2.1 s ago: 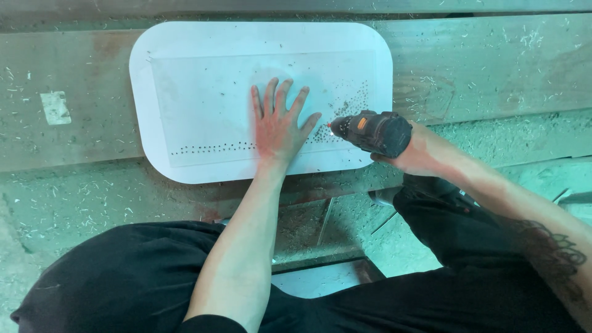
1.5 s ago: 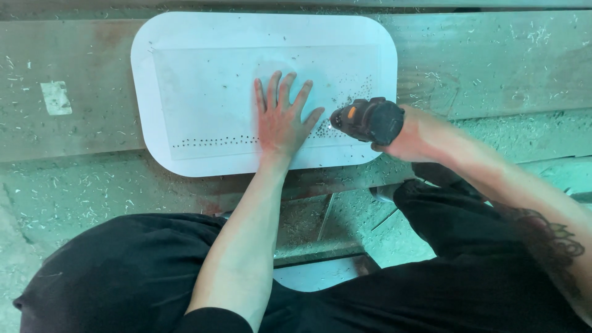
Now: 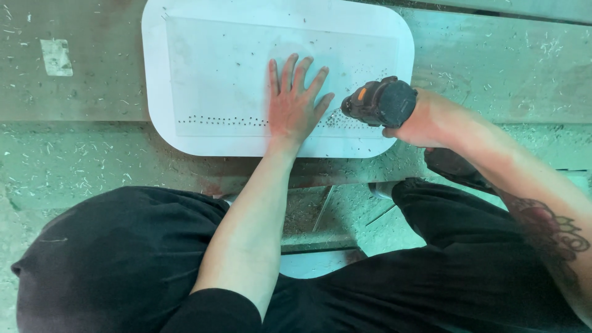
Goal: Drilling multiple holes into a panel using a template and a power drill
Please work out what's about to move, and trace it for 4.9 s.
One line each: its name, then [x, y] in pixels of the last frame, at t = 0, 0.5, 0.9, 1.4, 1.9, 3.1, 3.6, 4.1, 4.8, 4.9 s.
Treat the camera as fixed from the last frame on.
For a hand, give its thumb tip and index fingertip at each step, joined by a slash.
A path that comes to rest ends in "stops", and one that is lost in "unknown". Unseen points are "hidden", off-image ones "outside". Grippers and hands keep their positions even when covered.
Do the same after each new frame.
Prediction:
black cordless power drill: [388, 104] [392, 102] [394, 102] [394, 107] [394, 108] [402, 108] [394, 107] [391, 101] stops
right hand: [395, 152]/[388, 132] [397, 152]/[388, 132] [398, 152]/[389, 132] [389, 143]/[378, 119] [380, 139]/[367, 110] [391, 136]/[387, 120] [389, 135]/[382, 119] [389, 131]/[380, 113] [391, 133]/[381, 111] [392, 134]/[377, 109]

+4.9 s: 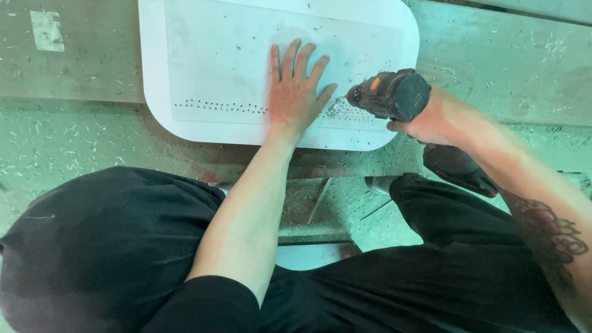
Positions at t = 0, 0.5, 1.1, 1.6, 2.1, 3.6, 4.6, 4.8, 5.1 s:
black cordless power drill: [401, 95] [400, 98] [401, 98] [404, 100] [399, 98] [449, 120] [408, 96] stops
left hand: [335, 83]/[325, 55] [334, 82]/[325, 54] [336, 82]/[326, 54] [335, 84]/[325, 54] [334, 82]/[325, 54] [310, 61]/[314, 40] [335, 72]/[327, 47] stops
right hand: [397, 128]/[382, 103] [396, 130]/[384, 107] [397, 127]/[390, 108] [398, 126]/[393, 110] [395, 127]/[393, 114] [411, 119]/[415, 132] [385, 115]/[391, 119] [387, 116]/[393, 123] [389, 118]/[394, 122]

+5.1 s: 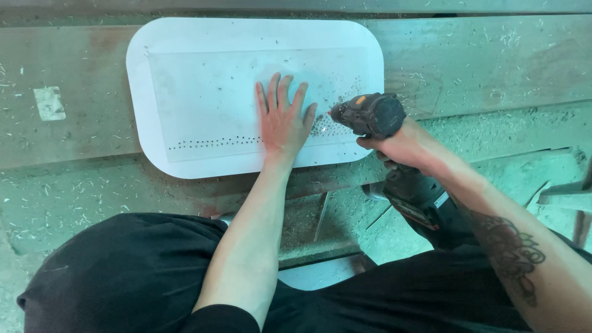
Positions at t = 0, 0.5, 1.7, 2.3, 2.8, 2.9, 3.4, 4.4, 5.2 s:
black cordless power drill: [379, 119] [380, 120] [367, 111] [370, 111] [370, 110] [368, 110] [371, 111] [389, 109] [379, 112]
left hand: [315, 104]/[305, 85] [316, 103]/[305, 85] [318, 107]/[304, 84] [316, 108]/[303, 85] [316, 108]/[303, 85] [317, 108]/[304, 85] [316, 107]/[304, 85] [316, 106]/[305, 83] [318, 99]/[301, 73]
right hand: [366, 139]/[372, 142] [365, 139]/[371, 145] [353, 128]/[364, 134] [360, 140]/[359, 132] [363, 139]/[363, 129] [362, 139]/[359, 127] [365, 139]/[360, 121] [370, 138]/[376, 143] [364, 138]/[371, 142]

